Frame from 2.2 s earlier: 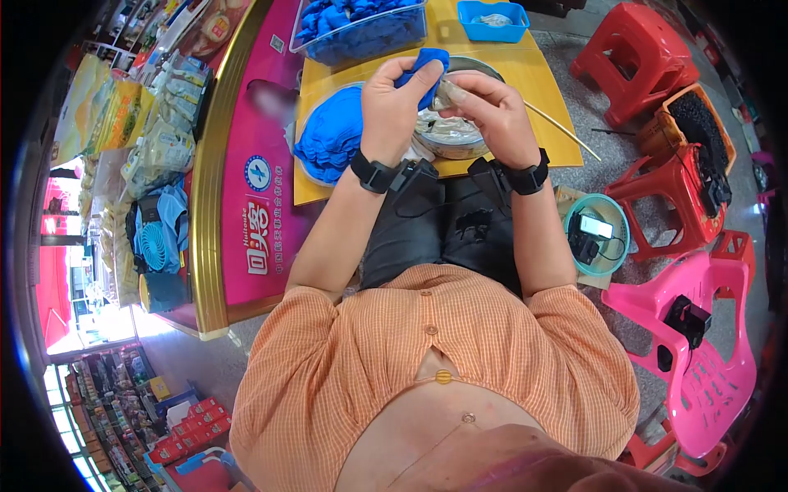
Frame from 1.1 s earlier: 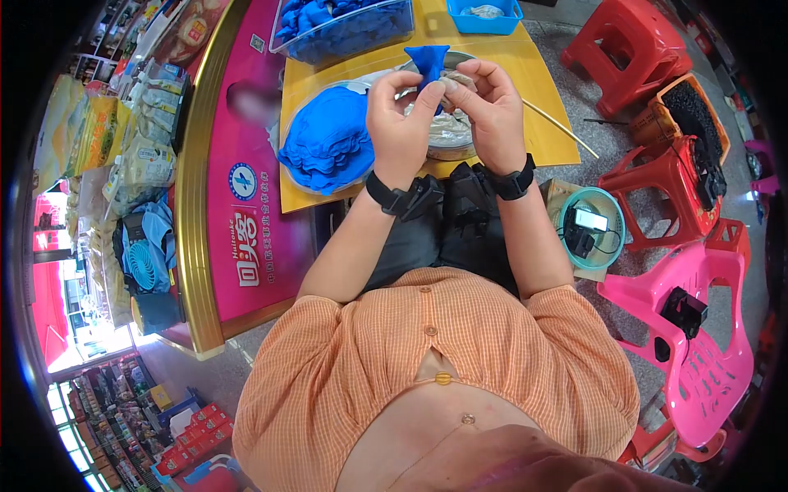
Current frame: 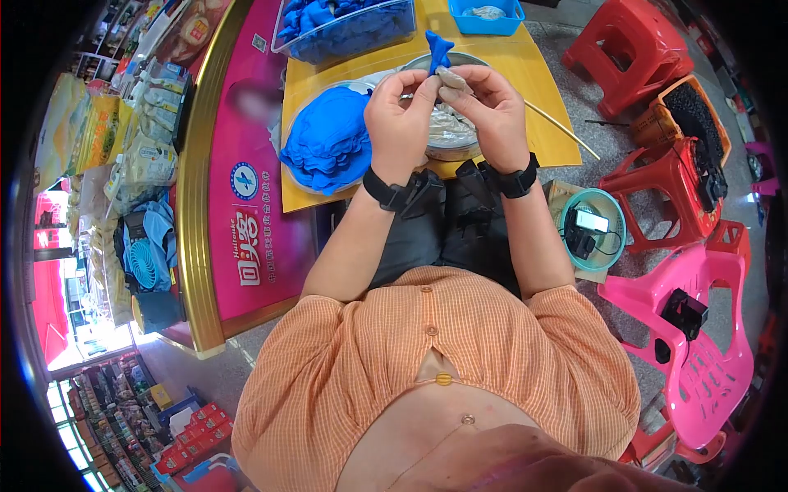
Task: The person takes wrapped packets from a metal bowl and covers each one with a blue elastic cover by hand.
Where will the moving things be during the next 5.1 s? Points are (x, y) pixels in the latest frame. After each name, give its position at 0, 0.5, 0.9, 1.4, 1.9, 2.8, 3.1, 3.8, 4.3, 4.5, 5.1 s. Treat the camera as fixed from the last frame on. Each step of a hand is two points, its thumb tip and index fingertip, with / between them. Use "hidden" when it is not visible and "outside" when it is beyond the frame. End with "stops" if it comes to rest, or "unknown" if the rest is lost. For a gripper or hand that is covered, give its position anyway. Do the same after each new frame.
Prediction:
blue fabric cover: (438, 54) (445, 63) (434, 60) (439, 63) (428, 62) (427, 74) (427, 72) (422, 78) (424, 85) (416, 86) (425, 72)
plastic-wrapped beige packet: (453, 81) (462, 86) (442, 91) (440, 95) (434, 89) (427, 85) (425, 87) (416, 91) (418, 102) (423, 99) (440, 88)
left hand: (431, 82)/(426, 78) (446, 93)/(446, 91) (421, 83)/(421, 78) (427, 83)/(427, 82) (413, 79)/(416, 75) (430, 87)/(421, 80) (420, 91)/(409, 83) (415, 86)/(407, 67) (437, 96)/(426, 80) (414, 94)/(404, 75) (418, 90)/(408, 55)
right hand: (451, 93)/(450, 74) (459, 91)/(461, 79) (441, 99)/(443, 81) (443, 102)/(442, 89) (458, 83)/(449, 76) (448, 89)/(447, 95) (446, 91)/(448, 97) (442, 98)/(447, 101) (453, 94)/(459, 94) (438, 101)/(447, 100) (460, 81)/(459, 61)

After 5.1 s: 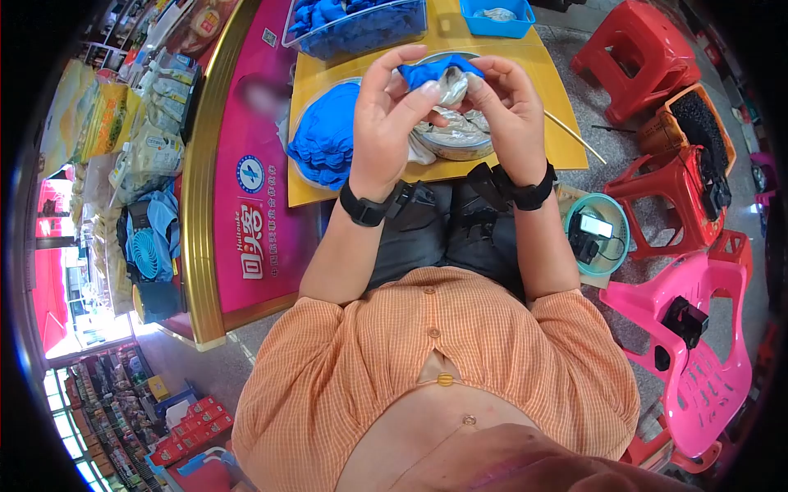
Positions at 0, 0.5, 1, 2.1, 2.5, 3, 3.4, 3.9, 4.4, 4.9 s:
blue fabric cover: (437, 70) (430, 74) (427, 87) (443, 91) (484, 69) (473, 73) (472, 82) (475, 92) (469, 94) (467, 81)
plastic-wrapped beige packet: (452, 86) (454, 90) (451, 88) (460, 99) (473, 94) (486, 88) (477, 97) (472, 94) (467, 91) (462, 88)
left hand: (430, 87)/(421, 53) (433, 74)/(417, 65) (441, 70)/(440, 70) (461, 73)/(470, 72) (483, 87)/(480, 60) (469, 94)/(464, 67) (457, 92)/(465, 79) (471, 101)/(480, 82) (469, 99)/(475, 85) (454, 95)/(457, 74)
right hand: (471, 80)/(471, 61) (449, 116)/(444, 86) (449, 108)/(445, 94) (455, 107)/(456, 111) (491, 76)/(490, 74) (506, 80)/(494, 74) (499, 79)/(494, 96) (510, 83)/(502, 108) (500, 96)/(493, 122) (505, 82)/(495, 106)

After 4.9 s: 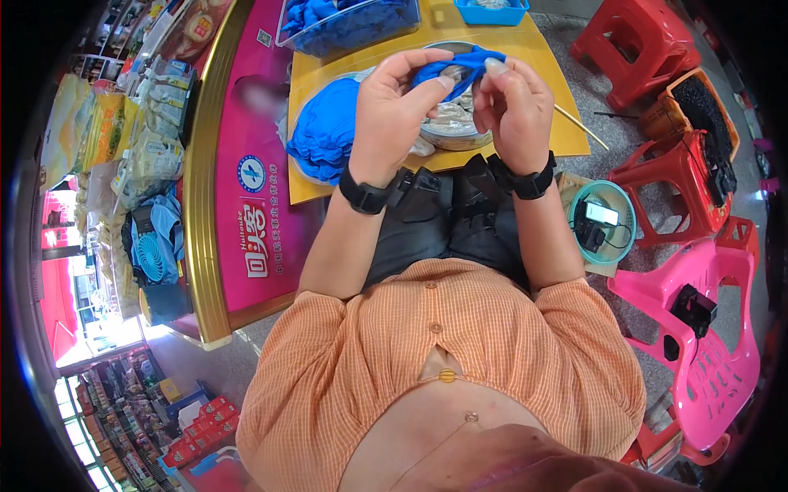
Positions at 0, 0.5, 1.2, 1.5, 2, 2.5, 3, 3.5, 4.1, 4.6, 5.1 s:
blue fabric cover: (458, 69) (434, 58) (438, 64) (441, 72) (452, 83) (443, 94) (448, 86) (460, 68) (475, 87) (426, 109) (359, 114)
plastic-wrapped beige packet: (453, 76) (434, 61) hidden hidden hidden hidden hidden hidden hidden (410, 100) hidden
left hand: (445, 83)/(448, 63) (436, 72)/(434, 40) (444, 79)/(432, 48) (449, 83)/(443, 67) (430, 62)/(438, 70) (446, 80)/(446, 82) (445, 92)/(437, 77) (454, 103)/(437, 91) (456, 106)/(453, 102) (407, 125)/(414, 108) (341, 119)/(345, 106)
right hand: (496, 68)/(488, 92) (462, 97)/(448, 68) (456, 97)/(452, 72) (465, 98)/(469, 80) (455, 105)/(457, 79) (456, 104)/(458, 89) (475, 81)/(472, 68) (466, 86)/(466, 78) (489, 65)/(477, 55) (433, 100)/(437, 77) (359, 106)/(367, 96)

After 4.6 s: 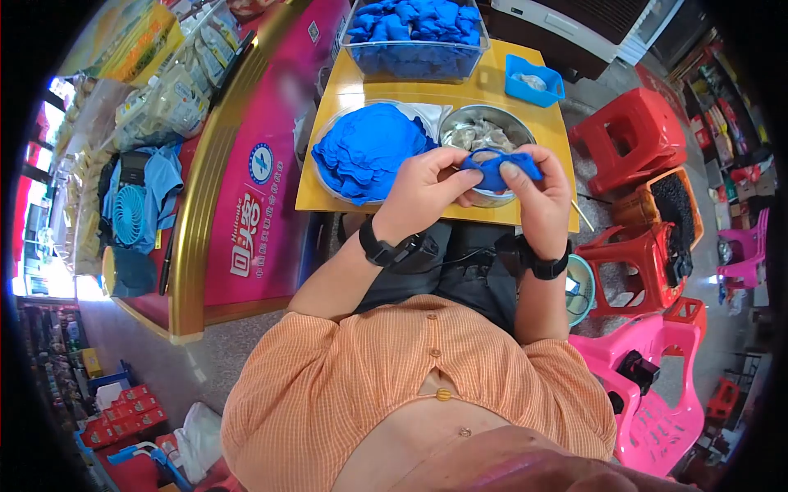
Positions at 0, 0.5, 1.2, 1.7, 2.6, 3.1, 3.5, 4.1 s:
blue fabric cover: (499, 170) (428, 149) (417, 30) hidden hidden hidden hidden hidden
blue fabric cover: hidden hidden hidden hidden (371, 127) (354, 126) (375, 154) (452, 168)
left hand: (477, 177)/(481, 163) (410, 147)/(415, 136) (318, 124)/(323, 117) (333, 136)/(339, 133) (351, 118)/(346, 126) (342, 119)/(344, 125) (372, 132)/(377, 141) (455, 178)/(451, 171)
right hand: (513, 167)/(518, 149) (435, 143)/(438, 135) (402, 27)/(409, 27) (383, 113)/(401, 105) (388, 129)/(386, 113) (365, 126)/(365, 134) (379, 156)/(398, 147) (461, 171)/(461, 167)

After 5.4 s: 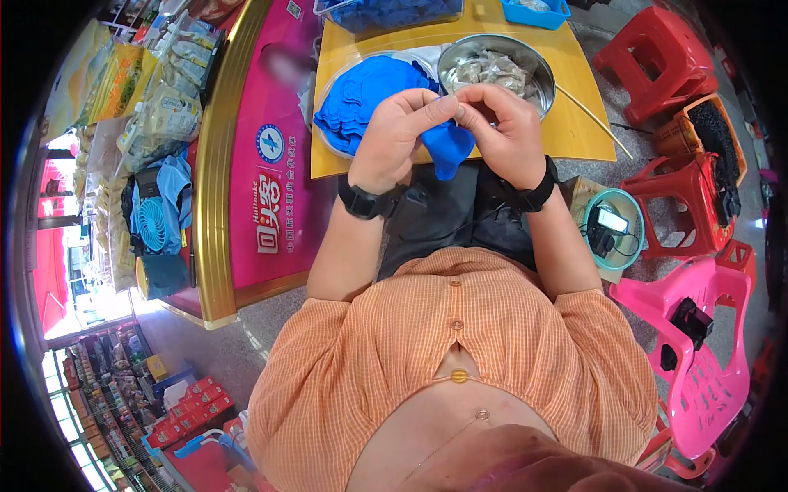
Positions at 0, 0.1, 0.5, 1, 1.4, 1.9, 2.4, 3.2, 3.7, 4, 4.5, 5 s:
blue fabric cover: (447, 144) (449, 137) (429, 104) (440, 91) (444, 110) (445, 82) (434, 88) (420, 92) (420, 109) (404, 93) (385, 84) (385, 77)
thin wooden stick: (592, 116) (592, 116) (592, 116) (592, 116) (592, 116) (592, 116) (586, 90) (488, 101) (478, 110) (448, 105) (433, 110) (430, 107)
left hand: (444, 98)/(450, 107) (450, 106)/(451, 107) (435, 104)/(434, 97) (422, 95)/(433, 87) (421, 87)/(453, 97) (432, 80)/(436, 83) (424, 91)/(420, 78) (420, 86)/(416, 77) (418, 90)/(415, 89) (412, 79)/(411, 83) (380, 66)/(385, 90) (381, 69)/(391, 93)
right hand: (457, 109)/(456, 98) (457, 106)/(457, 100) (454, 105)/(454, 104) (457, 99)/(457, 100) (468, 89)/(464, 93) (500, 77)/(502, 59) (589, 98)/(594, 98) (507, 108)/(508, 101) (476, 113)/(473, 107) (446, 108)/(448, 107) (445, 104)/(442, 110) (445, 106)/(442, 112)

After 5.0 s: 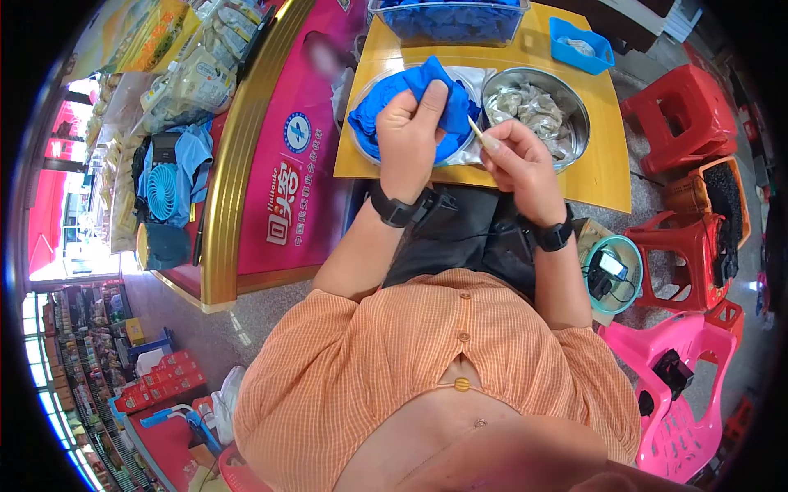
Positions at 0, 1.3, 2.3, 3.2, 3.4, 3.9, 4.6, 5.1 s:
blue fabric cover: (442, 96) (466, 87) (444, 101) (455, 108) (467, 118) (462, 141) (452, 116) (460, 83)
thin wooden stick: (481, 137) (516, 114) (492, 142) (500, 131) (502, 132) (502, 154) (499, 138) (499, 128)
left hand: (440, 87)/(445, 113) (468, 111)/(442, 77) (430, 81)/(444, 97) (456, 92)/(457, 100) (477, 106)/(472, 115) (481, 125)/(474, 125) (470, 119)/(468, 110) (462, 110)/(456, 102)
right hand: (493, 138)/(488, 142) (517, 125)/(516, 125) (492, 139)/(491, 146) (505, 136)/(503, 138) (505, 135)/(502, 137) (502, 154)/(503, 155) (501, 142)/(499, 144) (504, 135)/(503, 137)

